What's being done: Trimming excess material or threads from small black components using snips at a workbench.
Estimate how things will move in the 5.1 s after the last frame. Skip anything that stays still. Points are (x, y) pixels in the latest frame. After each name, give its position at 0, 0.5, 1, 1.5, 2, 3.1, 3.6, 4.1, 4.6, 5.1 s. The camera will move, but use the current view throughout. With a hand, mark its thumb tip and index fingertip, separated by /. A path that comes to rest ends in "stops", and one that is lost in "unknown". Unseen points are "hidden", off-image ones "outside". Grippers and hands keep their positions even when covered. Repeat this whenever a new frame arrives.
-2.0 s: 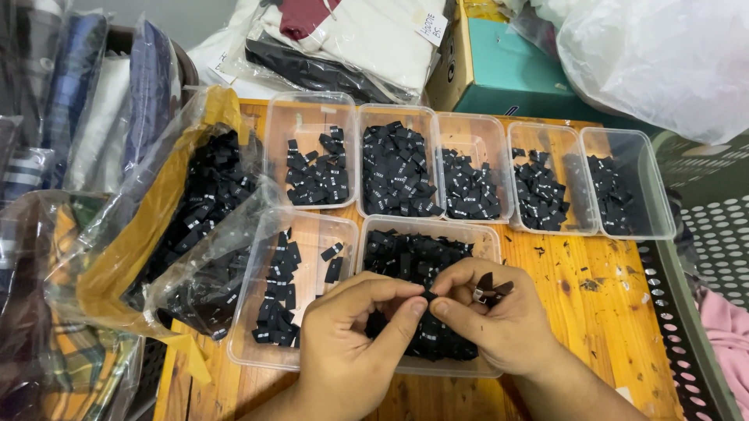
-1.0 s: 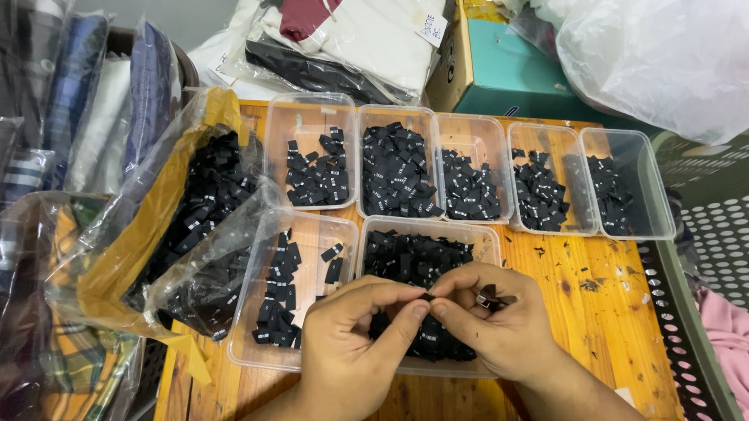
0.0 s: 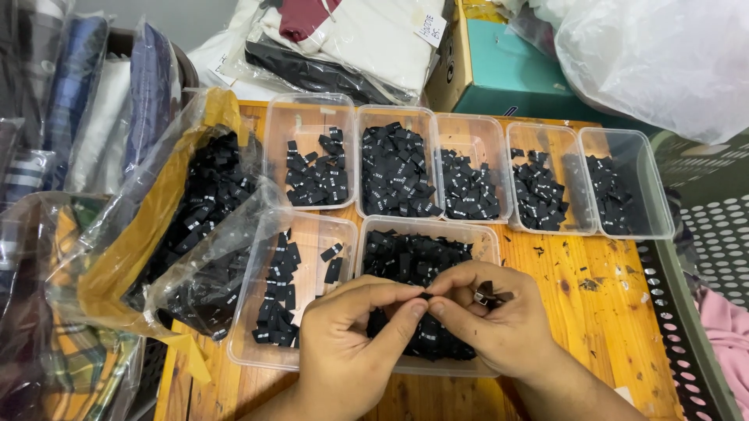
metal thread snips: (489, 297) (456, 292) (444, 304) (443, 307) (443, 306) stops
small black fabric label: (426, 296) (412, 289) (409, 291) stops
left hand: (422, 303)/(422, 294) (402, 296)/(404, 291) (403, 302)/(400, 296) stops
right hand: (433, 303)/(432, 295) (484, 293)/(426, 293) (446, 320)/(424, 301) (439, 324)/(417, 304) (439, 325)/(416, 304) (436, 323)/(412, 297) (434, 323)/(411, 297) (433, 324)/(412, 297) (434, 322)/(409, 301) (441, 316)/(420, 297)

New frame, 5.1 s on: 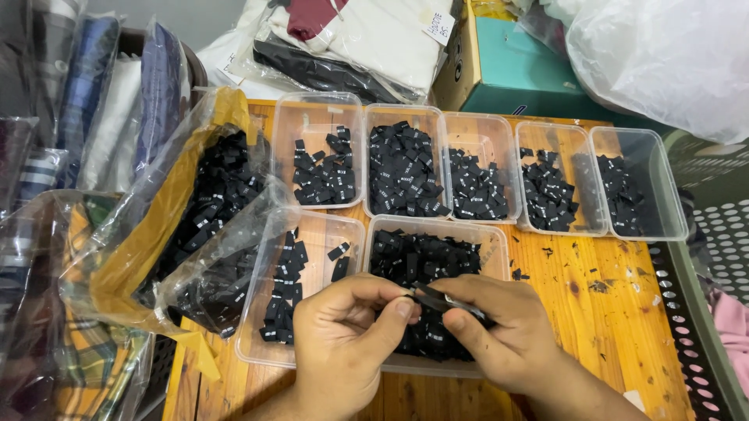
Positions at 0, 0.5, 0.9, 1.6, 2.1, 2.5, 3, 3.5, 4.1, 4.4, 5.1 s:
metal thread snips: (451, 302) (458, 300) (461, 299) (461, 305) (460, 299) (468, 300) (479, 303) (480, 308) (485, 310) stops
small black fabric label: (414, 292) (421, 290) (426, 286) (428, 293) (421, 294) (434, 297) (445, 312) (439, 316) (443, 318) (444, 318) (443, 312)
left hand: (407, 302)/(404, 299) (411, 297)/(407, 294) (411, 294)/(425, 278) (427, 304)/(428, 283) (409, 291)/(408, 270) (426, 309)/(434, 285) (434, 317)/(439, 314) (427, 315)/(430, 309) (431, 319)/(434, 309) (435, 324)/(434, 318) (436, 315)/(441, 305)
right hand: (449, 318)/(428, 297) (426, 318)/(429, 293) (433, 311)/(438, 312) (435, 321)/(431, 314) (432, 312)/(428, 304) (445, 315)/(451, 320) (456, 322)/(449, 312) (446, 326)/(450, 320) (446, 322)/(454, 322) (448, 323)/(455, 317) (451, 320)/(453, 315)

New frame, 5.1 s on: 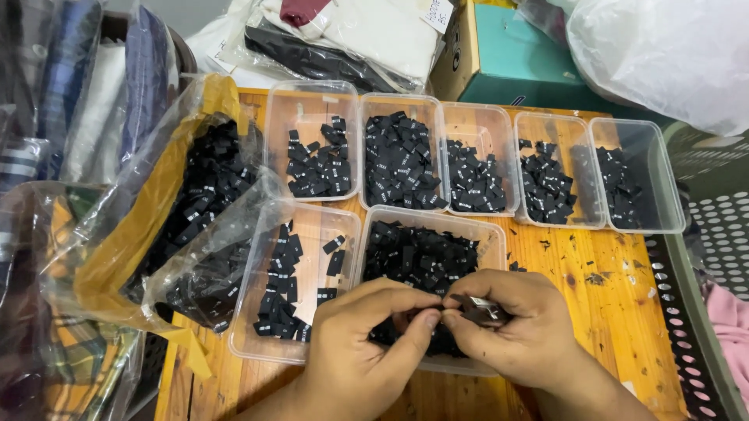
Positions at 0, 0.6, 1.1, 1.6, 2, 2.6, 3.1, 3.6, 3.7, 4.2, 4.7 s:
metal thread snips: (483, 310) (483, 300) (482, 300) (480, 302) (477, 296) (432, 302) (427, 306) stops
small black fabric label: (441, 306) (432, 299) (433, 300) (435, 302) (434, 298) (407, 293) (400, 293) stops
left hand: (434, 310)/(439, 300) (426, 305)/(434, 301) (429, 309)/(436, 303) (429, 310)/(436, 301) (432, 307)/(434, 298) (403, 298)/(400, 296) (393, 299)/(392, 293) stops
right hand: (448, 315)/(451, 309) (444, 308)/(445, 303) (443, 308)/(445, 303) (441, 311)/(446, 305) (444, 303)/(445, 305) (446, 317)/(423, 310) (427, 330)/(412, 306) stops

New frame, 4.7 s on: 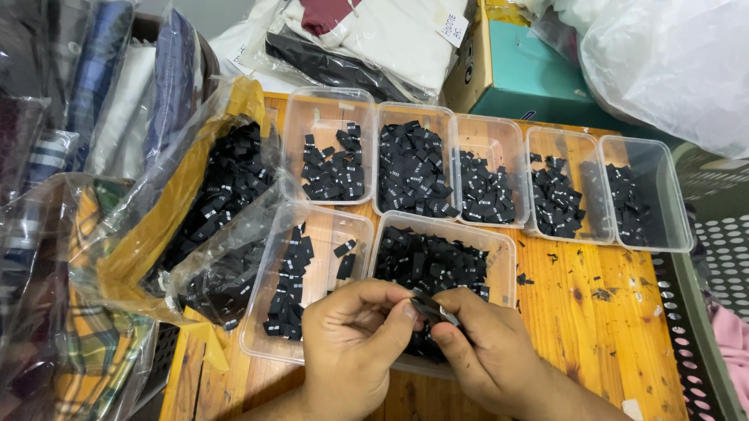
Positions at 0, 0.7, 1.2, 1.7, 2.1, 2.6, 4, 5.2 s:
left hand: (411, 306)/(409, 300) (415, 309)/(413, 300) (416, 306)/(416, 303) (417, 309)/(415, 306) (417, 310)/(414, 307) (415, 310)/(413, 307) (421, 312)/(419, 315) (409, 303)/(410, 294)

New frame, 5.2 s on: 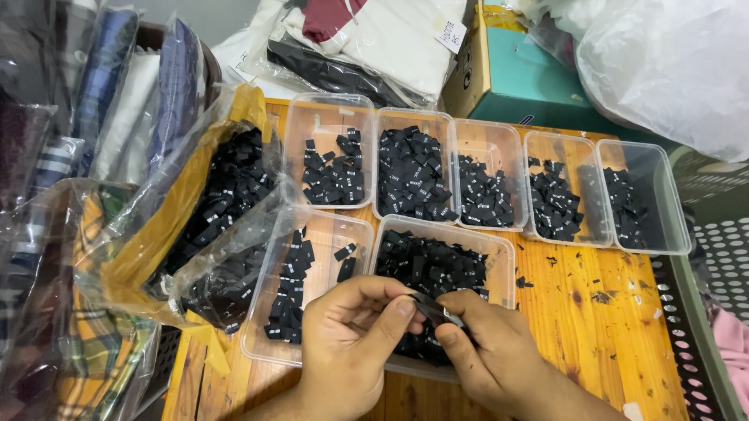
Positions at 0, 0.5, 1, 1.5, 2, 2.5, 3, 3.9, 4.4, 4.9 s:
metal thread snips: (446, 315) (444, 315) (445, 316) (450, 316) (445, 316) (446, 313) (446, 316) (470, 286) (480, 300) (492, 273)
small black fabric label: (415, 296) (414, 298) (415, 299) (418, 300) (416, 301) (421, 301) (418, 304) (443, 313) (443, 317) (459, 290)
left hand: (408, 305)/(409, 297) (408, 304)/(406, 298) (407, 306)/(408, 301) (410, 309)/(408, 301) (409, 311)/(408, 302) (411, 309)/(410, 303) (411, 311)/(408, 305) (427, 309)/(419, 270) (445, 327)/(429, 270) (416, 302)/(423, 276)
right hand: (445, 331)/(437, 309) (443, 333)/(437, 309) (444, 334)/(434, 312) (453, 331)/(440, 314) (444, 335)/(436, 313) (452, 329)/(440, 315) (447, 332)/(436, 313) (483, 297)/(450, 302) (455, 314)/(458, 320) (469, 289)/(466, 294)

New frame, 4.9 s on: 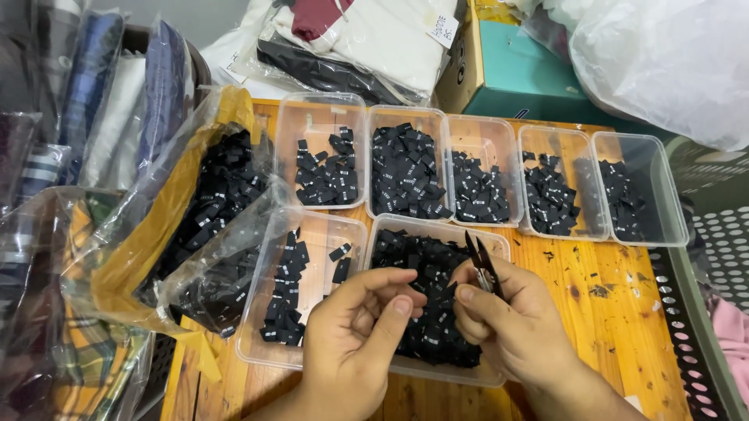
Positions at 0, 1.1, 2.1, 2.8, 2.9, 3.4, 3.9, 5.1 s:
metal thread snips: (485, 270) (488, 266) (518, 226) (540, 232) (531, 245) (453, 294) (501, 274) (467, 291)
small black fabric label: hidden hidden hidden hidden hidden hidden (438, 311) (409, 295)
left hand: (406, 302)/(413, 276) (368, 288)/(367, 284) (373, 285)/(355, 274) (382, 286)/(354, 225) (381, 280)/(357, 229) (394, 282)/(384, 249) (422, 323)/(432, 295) (408, 305)/(405, 295)
right hand: (461, 287)/(459, 293) (464, 278)/(456, 253) (484, 252)/(530, 253) (497, 237)/(535, 243) (491, 248)/(513, 245) (478, 289)/(463, 283) (443, 321)/(490, 294) (455, 305)/(437, 270)

